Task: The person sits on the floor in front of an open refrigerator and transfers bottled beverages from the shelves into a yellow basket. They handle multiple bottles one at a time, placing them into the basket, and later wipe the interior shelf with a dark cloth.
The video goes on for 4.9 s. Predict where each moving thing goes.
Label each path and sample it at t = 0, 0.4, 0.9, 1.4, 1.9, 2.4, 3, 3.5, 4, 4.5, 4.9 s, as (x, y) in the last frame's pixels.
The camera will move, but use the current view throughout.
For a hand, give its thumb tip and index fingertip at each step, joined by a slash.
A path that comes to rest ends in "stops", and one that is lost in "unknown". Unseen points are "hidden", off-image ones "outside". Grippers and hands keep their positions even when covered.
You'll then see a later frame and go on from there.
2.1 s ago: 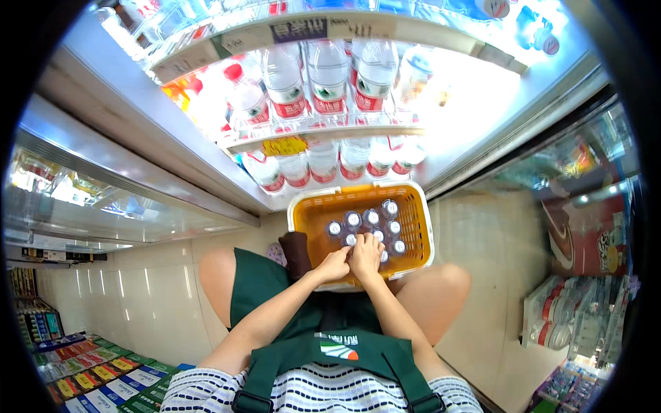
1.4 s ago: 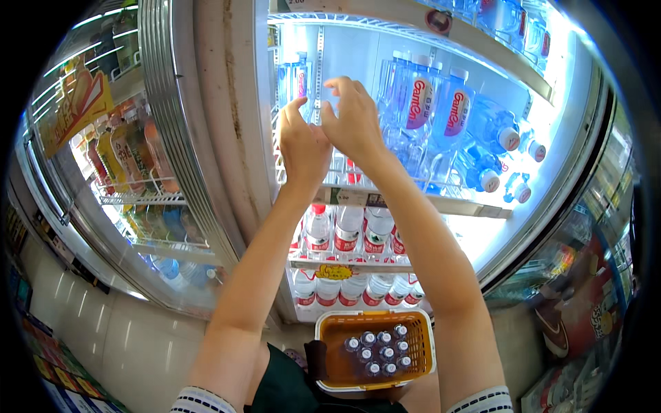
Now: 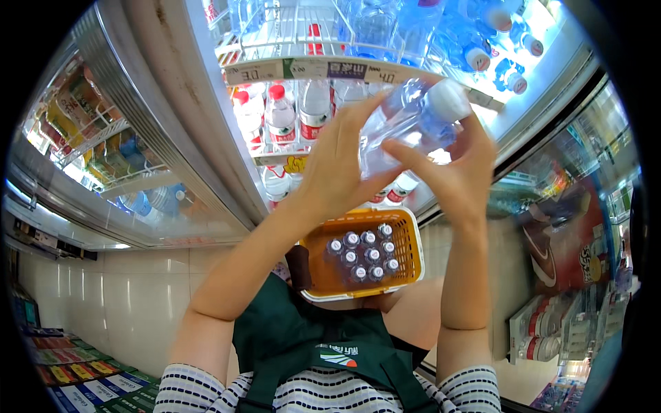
clear blue water bottle with white cap: (407, 126) (339, 253) (337, 260) (336, 265) stops
clear blue water bottle with white cap: hidden hidden hidden hidden outside outside outside outside (362, 189) (318, 239) (316, 244)
left hand: (393, 167)/(374, 100) (339, 269)/(334, 241) (331, 294)/(322, 266) (328, 288)/(328, 265) (314, 111)/(316, 78) (262, 15)/outside (271, 11)/outside (293, 6)/outside (358, 215)/(348, 176) (310, 252)/(312, 234) (311, 263)/(308, 243)
right hand: (384, 147)/(418, 93) (335, 262)/(341, 239) (331, 272)/(328, 264) (330, 273)/(327, 259) (339, 120)/(341, 88) outside outside outside (350, 204)/(369, 173) (319, 247)/(317, 234) (317, 252)/(314, 241)

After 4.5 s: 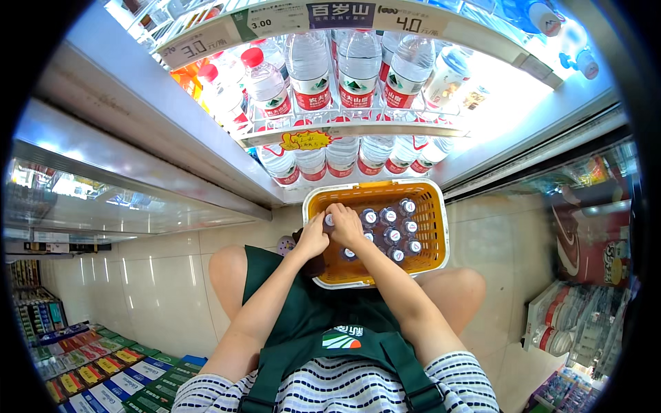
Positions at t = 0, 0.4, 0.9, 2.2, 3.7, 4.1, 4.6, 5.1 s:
dark brown cloth: (310, 261) (310, 261) (310, 261) (310, 261) (310, 261) (308, 240) (309, 243) (335, 203)
clear blue water bottle with white cap: hidden hidden hidden hidden (365, 229) (331, 242) (333, 247) (333, 249)
left hand: (322, 232)/(324, 210) (324, 241)/(321, 218) (324, 235)/(319, 211) outside (365, 242)/(354, 202) (318, 250)/(298, 234) (313, 244)/(297, 240) (366, 211)/(350, 186)

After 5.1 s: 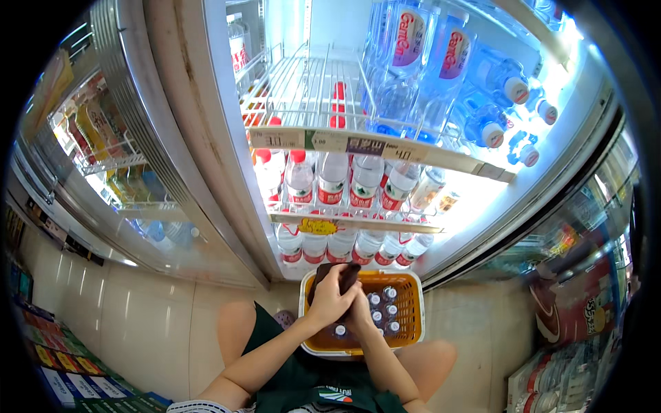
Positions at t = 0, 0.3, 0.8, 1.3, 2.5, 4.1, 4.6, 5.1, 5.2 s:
dark brown cloth: (336, 277) (412, 215) (333, 107) (337, 94) (326, 100) (349, 71) (344, 85) (334, 106) (350, 85)
left hand: (358, 286)/(348, 266) (346, 205)/(343, 178) (314, 127)/(314, 111) (315, 130)/(312, 116) (341, 116)/(337, 100) (347, 71)/(344, 69) (344, 85)/(336, 82) (349, 102)/(340, 98) (361, 76)/(350, 80)
right hand: (356, 278)/(339, 274) (428, 220)/(427, 200) (338, 119)/(338, 115) (345, 106)/(348, 111) (359, 107)/(354, 103) (343, 118)/(345, 114) (346, 115)/(349, 110) (358, 104)/(353, 104) (369, 105)/(363, 105)

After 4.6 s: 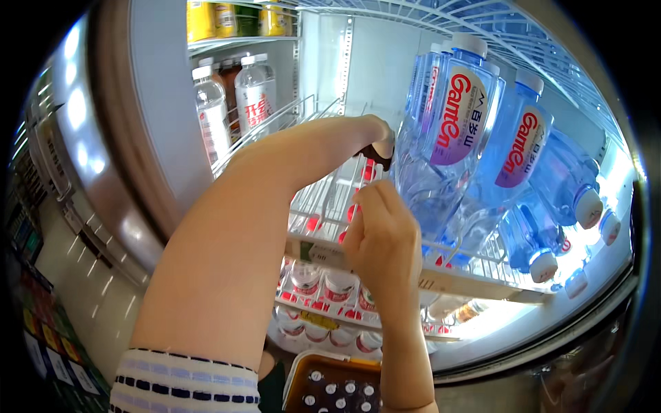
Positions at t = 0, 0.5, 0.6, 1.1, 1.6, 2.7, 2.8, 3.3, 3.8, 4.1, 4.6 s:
dark brown cloth: (377, 156) (357, 191) (380, 169) (332, 200) (341, 175) (346, 165) (362, 160) (369, 138) (369, 127) (360, 142) (340, 164)
left hand: (378, 154)/(371, 149) (375, 188)/(367, 178) (393, 157)/(380, 158) (322, 182)/(313, 175) (336, 168)/(340, 166) (353, 179)/(352, 173) (356, 172)/(352, 165) (368, 129)/(366, 129) (372, 128)/(366, 125) (361, 143)/(355, 137) (361, 171)/(362, 175)
right hand: (362, 218)/(365, 214) (379, 206)/(372, 207) (394, 208)/(385, 209) (363, 170)/(354, 157) (356, 182)/(362, 144) (349, 183)/(351, 183) (348, 185)/(352, 183) (339, 209)/(343, 200) (320, 223)/(334, 215) (335, 202)/(338, 200) (356, 173)/(352, 173)

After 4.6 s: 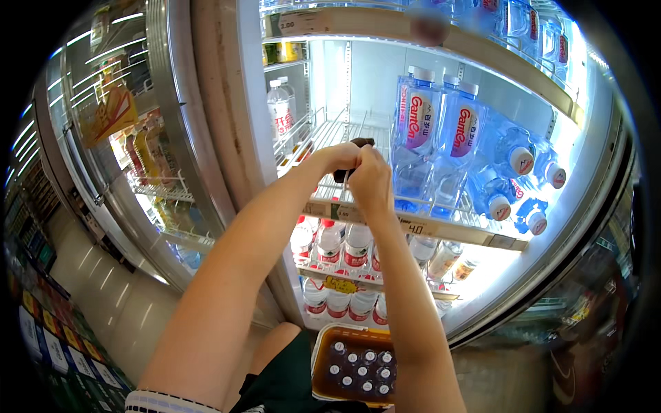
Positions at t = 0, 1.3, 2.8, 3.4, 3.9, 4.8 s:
dark brown cloth: (351, 159) (333, 133) hidden (349, 122) (347, 166) (335, 106)
left hand: (367, 162)/(368, 166) (329, 129)/(329, 130) (298, 138)/(301, 135) (337, 114)/(337, 113) (335, 161)/(337, 161) (330, 96)/(327, 93)
right hand: (363, 162)/(361, 161) (354, 177)/(352, 168) (360, 171)/(362, 165) (364, 172)/(362, 168) (364, 171)/(360, 169) (346, 163)/(349, 158)

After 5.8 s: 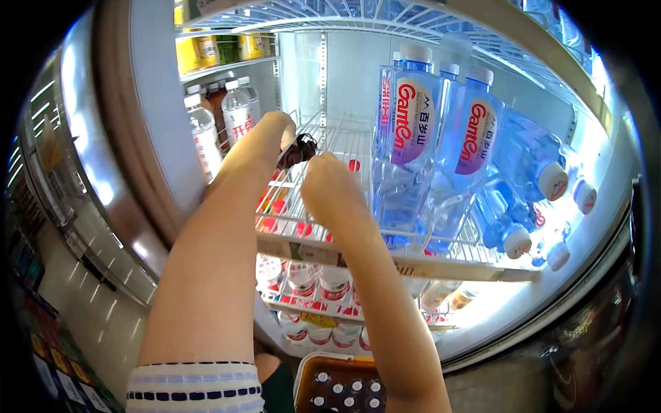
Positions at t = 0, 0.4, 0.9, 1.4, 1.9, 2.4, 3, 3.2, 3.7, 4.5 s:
dark brown cloth: (297, 152) (300, 180) (305, 114) (317, 156) (301, 163) (335, 141) (327, 145) (338, 155) (332, 219) (348, 135)
left hand: (280, 157)/(284, 154) (272, 182)/(269, 179) (317, 93)/(311, 94) (305, 177)/(305, 172) (296, 185)/(294, 166) (298, 192)/(296, 175) (290, 200)/(288, 193) (293, 190)/(290, 171) (274, 165)/(272, 151) (284, 178)/(281, 165)
right hand: (316, 176)/(313, 178) (335, 175)/(335, 177) (330, 172)/(326, 174) (317, 170)/(314, 170) (317, 179)/(312, 166) (328, 115)/(328, 115) (326, 144)/(326, 147) (336, 153)/(332, 155) (299, 206)/(309, 202) (351, 120)/(349, 112)

